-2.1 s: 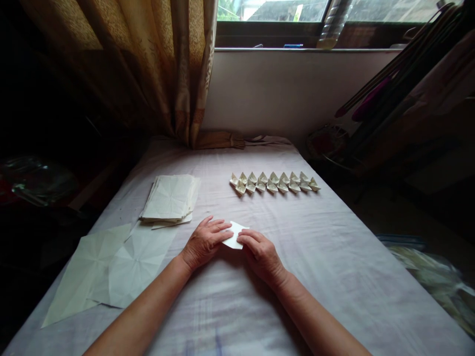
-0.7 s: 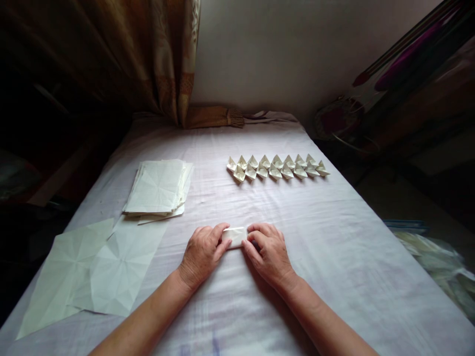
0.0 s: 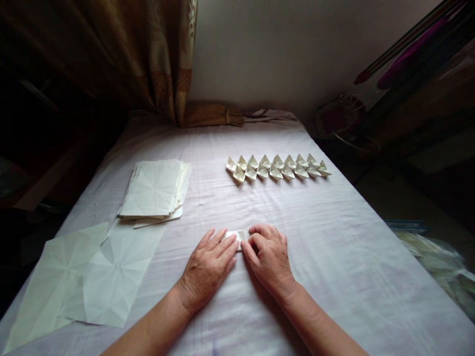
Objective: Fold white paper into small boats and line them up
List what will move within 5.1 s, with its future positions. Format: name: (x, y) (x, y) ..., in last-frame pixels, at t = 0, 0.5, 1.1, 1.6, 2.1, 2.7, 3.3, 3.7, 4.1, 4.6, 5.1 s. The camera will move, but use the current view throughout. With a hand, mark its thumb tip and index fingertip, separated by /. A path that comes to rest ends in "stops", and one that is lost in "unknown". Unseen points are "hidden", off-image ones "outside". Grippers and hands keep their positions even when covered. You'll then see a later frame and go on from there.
left hand: (234, 256)/(241, 242) (235, 262)/(242, 242) (235, 262)/(243, 243) (234, 262)/(242, 244) (230, 270)/(238, 249) (219, 271)/(229, 254) (221, 267)/(228, 253) (217, 268)/(227, 254) (235, 277)/(239, 249) (238, 277)/(243, 254) (239, 276)/(244, 252)
right hand: (245, 239)/(248, 248) (246, 240)/(248, 245) (246, 240)/(244, 235) (245, 240)/(243, 237) (248, 241)/(244, 235) (242, 243)/(245, 237) (245, 250)/(241, 227) (236, 275)/(232, 241) (245, 275)/(240, 241) (241, 256)/(240, 231) (246, 276)/(243, 245)

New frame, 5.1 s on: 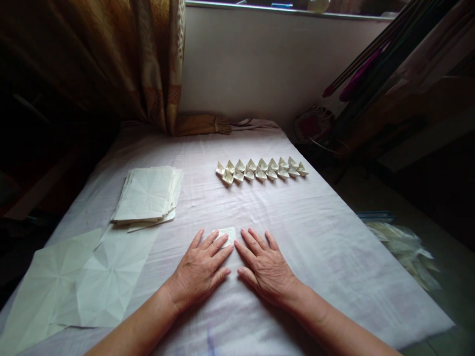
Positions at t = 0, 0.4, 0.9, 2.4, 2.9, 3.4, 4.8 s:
small folded white paper: (226, 236) (224, 236) (225, 238) (233, 226) stops
left hand: (230, 270)/(235, 248) (224, 270)/(232, 249) (212, 269)/(219, 252) (232, 245)/(235, 238) (228, 239)/(229, 241) (227, 233)/(225, 239) (226, 231)/(224, 237)
right hand: (237, 270)/(234, 242) (232, 250)/(231, 229) (234, 250)/(233, 229) (239, 241)/(233, 233) (243, 236)/(240, 237) (242, 233)/(241, 236) (241, 232)/(240, 235)

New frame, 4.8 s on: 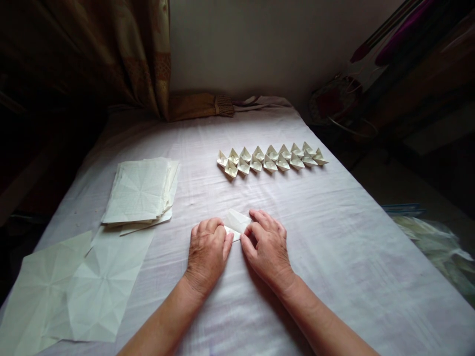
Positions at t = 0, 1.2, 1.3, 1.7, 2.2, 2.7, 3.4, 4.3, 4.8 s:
left hand: (229, 233)/(227, 240) (229, 234)/(227, 239) (230, 234)/(226, 239) (228, 234)/(227, 239) (228, 234)/(227, 239) (222, 237)/(221, 241) (233, 236)/(229, 233) (233, 233)/(230, 230) (231, 241)/(233, 236)

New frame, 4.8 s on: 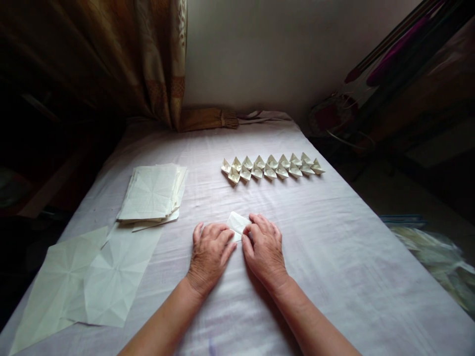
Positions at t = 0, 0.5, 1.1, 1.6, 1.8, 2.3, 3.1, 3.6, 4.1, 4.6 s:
small folded white paper: (237, 225) (237, 227) (221, 235) (219, 236) (218, 235) (217, 236) (218, 234) (217, 233) (219, 233) (223, 234)
left hand: (232, 240)/(234, 236) (229, 237)/(232, 239) (215, 258)/(224, 250) (213, 258)/(223, 252) (213, 257)/(222, 252) (213, 258)/(222, 252) (216, 258)/(225, 251) stops
right hand: (247, 235)/(244, 235) (251, 241)/(241, 228) (233, 252)/(224, 249) (227, 238)/(229, 240) (227, 236)/(229, 240) (226, 234)/(228, 240) (227, 235)/(228, 239) (227, 235)/(227, 237) (229, 237)/(229, 230) (240, 234)/(242, 222)

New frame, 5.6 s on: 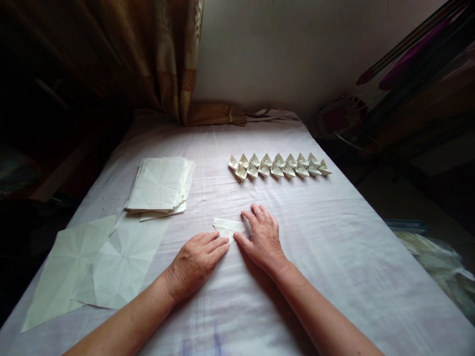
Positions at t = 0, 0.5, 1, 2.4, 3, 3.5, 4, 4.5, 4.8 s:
small folded white paper: (229, 229) (227, 228) (230, 228) (233, 240) (233, 241) (230, 240) stops
left hand: (220, 255)/(231, 247) (224, 254)/(232, 248) (229, 243)/(229, 248) (216, 250)/(227, 244) (223, 257)/(227, 246) (224, 255)/(230, 246) (221, 250)/(224, 248) (219, 243)/(214, 248) (217, 241)/(214, 246)
right hand: (238, 232)/(243, 213) (243, 231)/(237, 222) (245, 233)/(242, 230) (253, 240)/(247, 237) (252, 242)/(244, 238) (242, 241)/(236, 240) (241, 242)/(238, 244) (241, 235)/(244, 243) (241, 234)/(245, 242)

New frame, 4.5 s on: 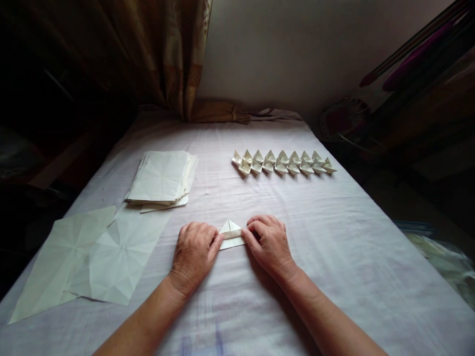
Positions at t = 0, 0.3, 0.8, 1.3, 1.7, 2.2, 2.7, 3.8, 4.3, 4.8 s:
left hand: (222, 236)/(216, 242) (220, 234)/(216, 239) (216, 234)/(217, 233) (219, 234)/(220, 234) (220, 234)/(220, 235) (221, 234)/(218, 237) (216, 234)/(219, 234) (217, 235)/(222, 233) (215, 235)/(222, 232) (213, 233)/(218, 230)
right hand: (245, 229)/(248, 237) (245, 228)/(249, 236) (246, 227)/(245, 228) (231, 232)/(240, 232) (248, 227)/(250, 228) (248, 228)/(249, 230) (246, 229)/(243, 230) (255, 246)/(246, 236) (247, 250)/(242, 229) (247, 249)/(243, 228)

